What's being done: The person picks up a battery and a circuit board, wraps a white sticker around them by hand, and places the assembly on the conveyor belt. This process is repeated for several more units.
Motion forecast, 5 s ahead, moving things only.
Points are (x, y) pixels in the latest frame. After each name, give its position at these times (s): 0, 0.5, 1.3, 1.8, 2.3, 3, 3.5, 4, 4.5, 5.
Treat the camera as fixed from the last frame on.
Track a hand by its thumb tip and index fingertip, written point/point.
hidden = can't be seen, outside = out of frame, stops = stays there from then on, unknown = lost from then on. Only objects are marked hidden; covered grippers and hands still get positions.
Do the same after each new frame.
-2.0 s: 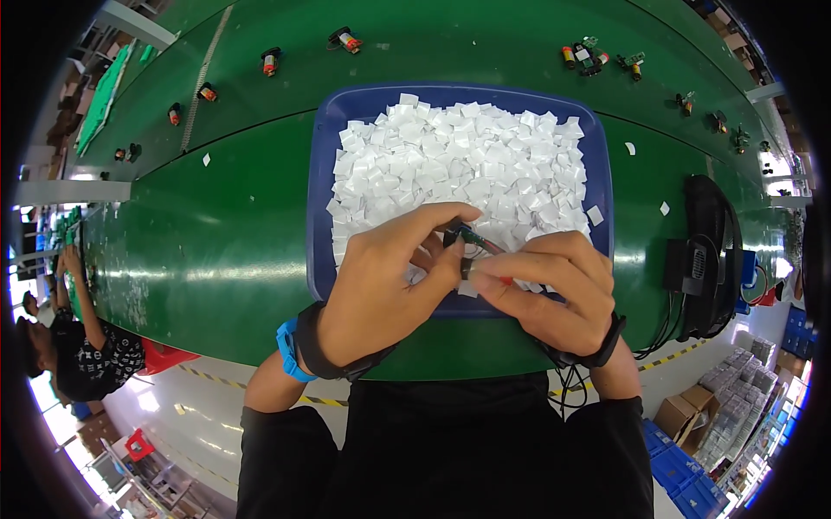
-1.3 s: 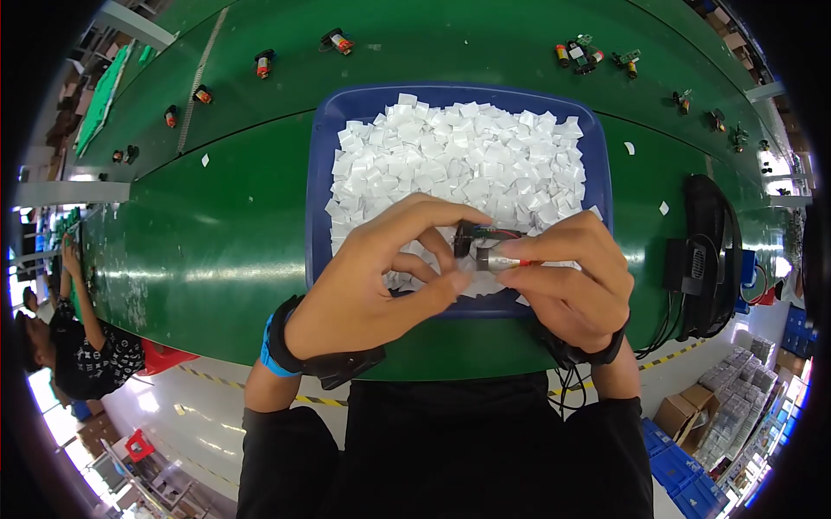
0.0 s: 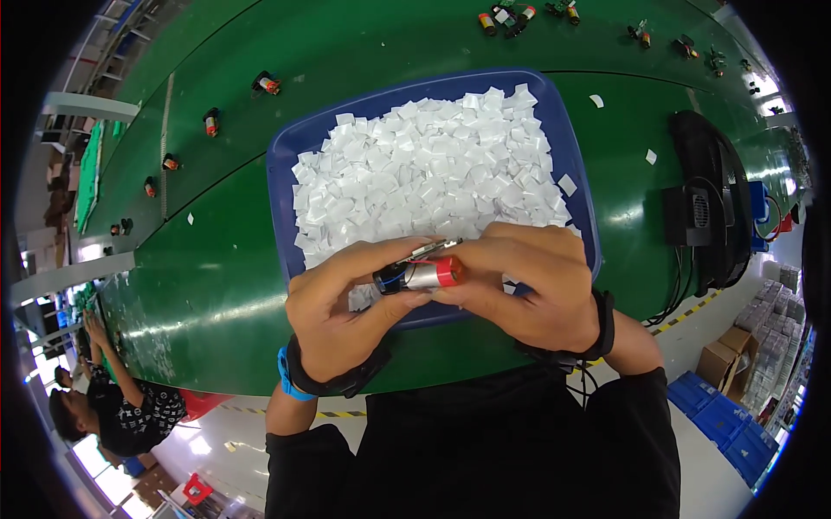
battery and circuit board assembly: (419, 269) (430, 273) (409, 253) (394, 248) (413, 247) (435, 293) (431, 271) (440, 241) (449, 249) (451, 261)
left hand: (424, 294)/(414, 242) (416, 288)/(422, 244) (415, 280)/(404, 228) (395, 274)/(384, 220) (381, 262)/(398, 230) (419, 308)/(434, 270) (411, 279)/(424, 249) (403, 256)/(415, 252) (408, 254)/(423, 269) (407, 253)/(428, 272)
right hand: (440, 295)/(454, 264) (446, 290)/(483, 291) (450, 292)/(455, 267) (449, 304)/(419, 239) (464, 282)/(441, 239) (448, 315)/(442, 275) (447, 299)/(437, 249) (449, 286)/(442, 262) (466, 274)/(446, 273) (453, 297)/(440, 280)

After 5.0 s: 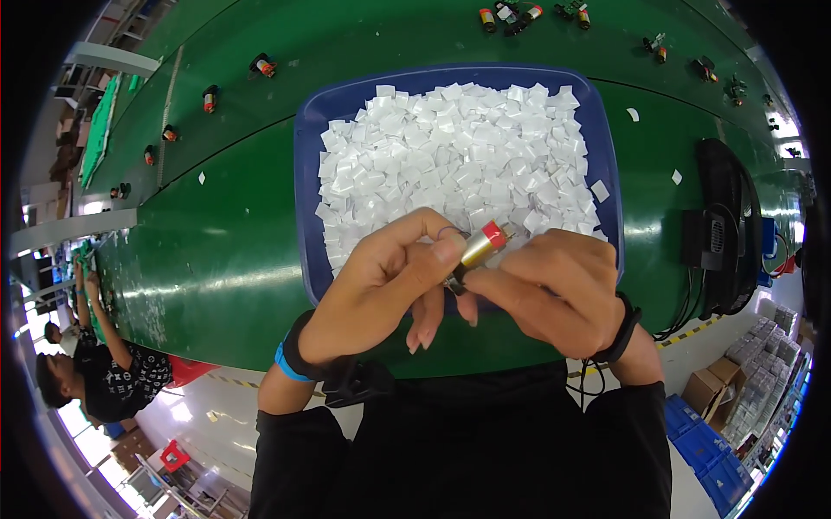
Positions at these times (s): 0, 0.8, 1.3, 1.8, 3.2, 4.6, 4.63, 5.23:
battery and circuit board assembly: (478, 252) (461, 179) (356, 27) stops
battery and circuit board assembly: (493, 17) (493, 17) (485, 63) (467, 154) (464, 230) (461, 253) (464, 254) (467, 243)
left hand: (446, 237)/(461, 260) (466, 165)/(454, 180) (504, 18)/(465, 14) (456, 128)/(445, 117) (461, 264)/(459, 229) (431, 253)/(456, 226) (432, 255)/(456, 225) (463, 269)/(465, 219)
right hand: (482, 288)/(477, 269) (489, 251)/(504, 189) (479, 231)/(481, 186) (518, 184)/(539, 140) (496, 245)/(505, 229) (488, 275)/(486, 261) (487, 274)/(485, 261) (493, 252)/(487, 247)

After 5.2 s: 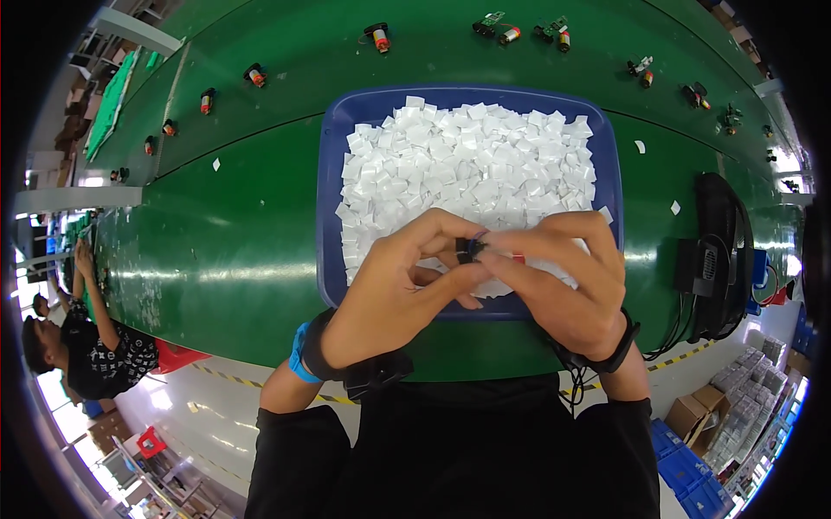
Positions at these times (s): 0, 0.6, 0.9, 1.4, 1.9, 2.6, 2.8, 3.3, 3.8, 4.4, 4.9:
battery and circuit board assembly: (486, 253) (485, 259) (492, 265) (487, 267) (449, 231) (393, 138) (378, 115) (347, 69) stops
battery and circuit board assembly: (497, 30) (497, 30) (497, 30) (497, 30) (497, 30) (462, 28) (471, 38) (441, 273) (400, 286) (465, 302) (491, 248)
left hand: (479, 278)/(484, 231) (479, 285)/(482, 230) (480, 288)/(488, 233) (478, 281)/(489, 240) (464, 241)/(463, 198) (462, 29)/(442, 24) (471, 47)/(458, 19) (403, 312)/(405, 320) (358, 339)/(374, 321) (451, 330)/(455, 309) (471, 261)/(473, 241)
right hand: (508, 264)/(505, 258) (505, 280)/(512, 253) (508, 281)/(510, 258) (502, 286)/(506, 262) (492, 287)/(494, 250) (482, 267)/(478, 241) (497, 257)/(494, 226) (474, 315)/(461, 309) (435, 360)/(408, 347) (493, 332)/(499, 325) (557, 240)/(572, 215)

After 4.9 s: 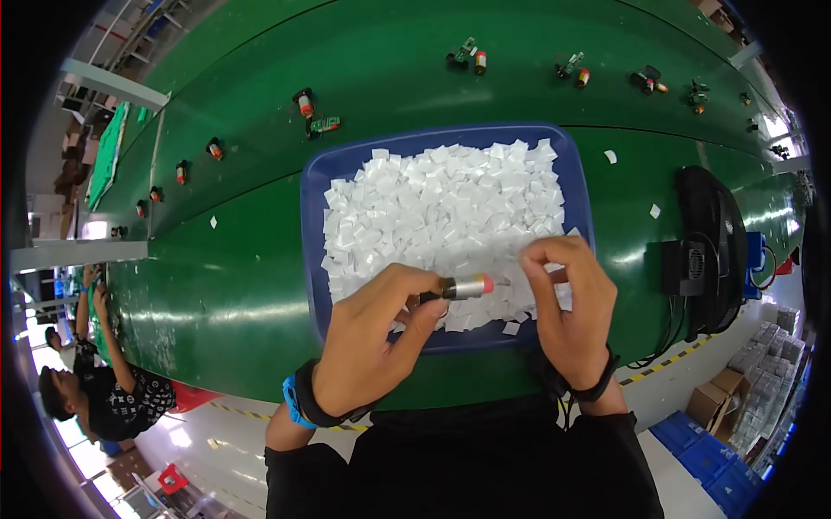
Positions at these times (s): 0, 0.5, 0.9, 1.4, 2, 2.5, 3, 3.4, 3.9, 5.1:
battery and circuit board assembly: (458, 288) (434, 290) (408, 296) (420, 306) (422, 306) (440, 298) (441, 299) (439, 293) (454, 300) (443, 335)
left hand: (437, 304)/(437, 287) (428, 302)/(435, 291) (416, 290)/(441, 288) (429, 320)/(447, 287) (439, 329)/(441, 280) (439, 325)/(434, 276) (434, 319)/(433, 275) (427, 312)/(421, 270) (436, 319)/(439, 274) (427, 334)/(438, 306)
right hand: (520, 274)/(531, 248) (466, 309)/(469, 282) (465, 326)/(460, 325) (468, 324)/(462, 321) (469, 333)/(491, 296) (470, 328)/(483, 288) (468, 317)/(472, 286) (463, 311)/(466, 274) (461, 313)/(464, 291) (454, 344)/(460, 309)

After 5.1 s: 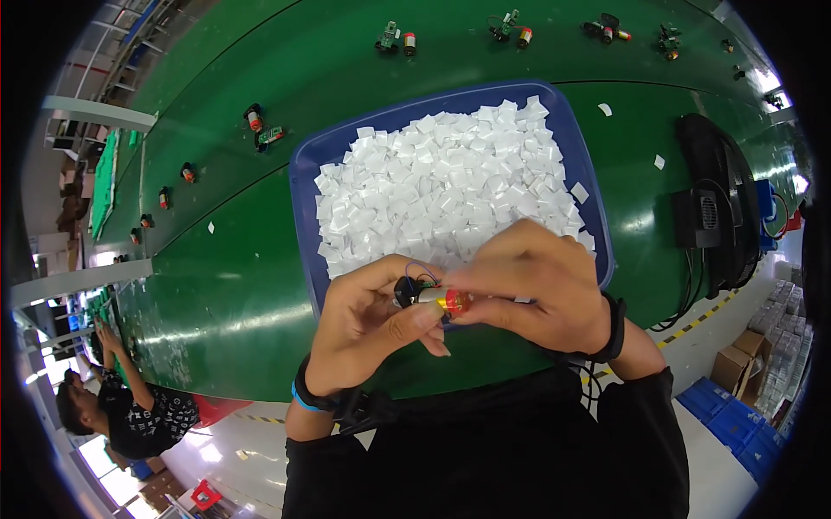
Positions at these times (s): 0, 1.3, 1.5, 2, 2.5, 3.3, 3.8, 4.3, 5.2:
battery and circuit board assembly: (432, 296) hidden hidden (284, 96) stops
battery and circuit board assembly: (396, 40) (381, 47) (372, 53) (437, 261) (439, 245) (445, 248) (438, 250) (448, 268) (443, 272)
left hand: (429, 308)/(440, 278) (367, 46)/(353, 39) (364, 59)/(352, 49) (389, 285)/(411, 279) (435, 298)/(442, 290) (437, 276)/(433, 247) (421, 269)/(413, 244) (434, 284)/(427, 259) (425, 289)/(428, 266)
right hand: (460, 316)/(462, 276) (457, 293)/(443, 254) (463, 289)/(451, 251) (460, 293)/(455, 274) (474, 276)/(476, 253) (474, 262)/(478, 246) (480, 260)/(472, 218) (465, 294)/(457, 249) (467, 296)/(467, 261)

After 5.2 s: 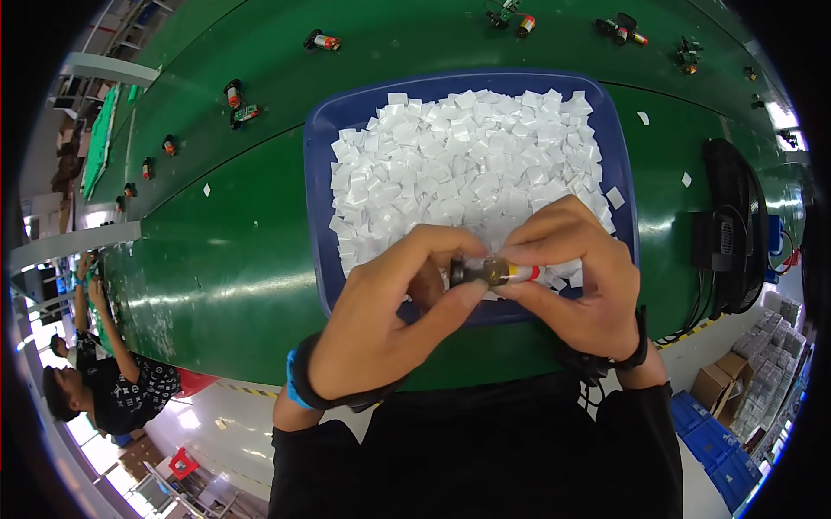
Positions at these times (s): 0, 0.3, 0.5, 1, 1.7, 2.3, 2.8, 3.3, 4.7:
battery and circuit board assembly: (491, 270) (473, 282) (472, 279) (475, 267) (484, 270) (486, 279) (418, 247) (326, 33) (324, 57)
battery and circuit board assembly: (512, 18) (512, 18) (512, 18) (512, 18) (512, 18) (512, 18) (512, 18) (512, 18) (457, 193)
left hand: (455, 282)/(461, 257) (460, 281)/(473, 240) (464, 290)/(479, 246) (465, 298)/(468, 250) (472, 299)/(473, 237) (475, 294)/(483, 244) (393, 238)/(418, 220) (338, 34)/(325, 39) (466, 253)/(454, 229)
right hand: (501, 295)/(513, 259) (499, 310)/(504, 298) (502, 301)/(504, 290) (494, 292)/(508, 275) (493, 297)/(497, 273) (493, 296)/(489, 285) (497, 360)/(516, 370) (500, 495)/(609, 458) (522, 251)/(508, 224)

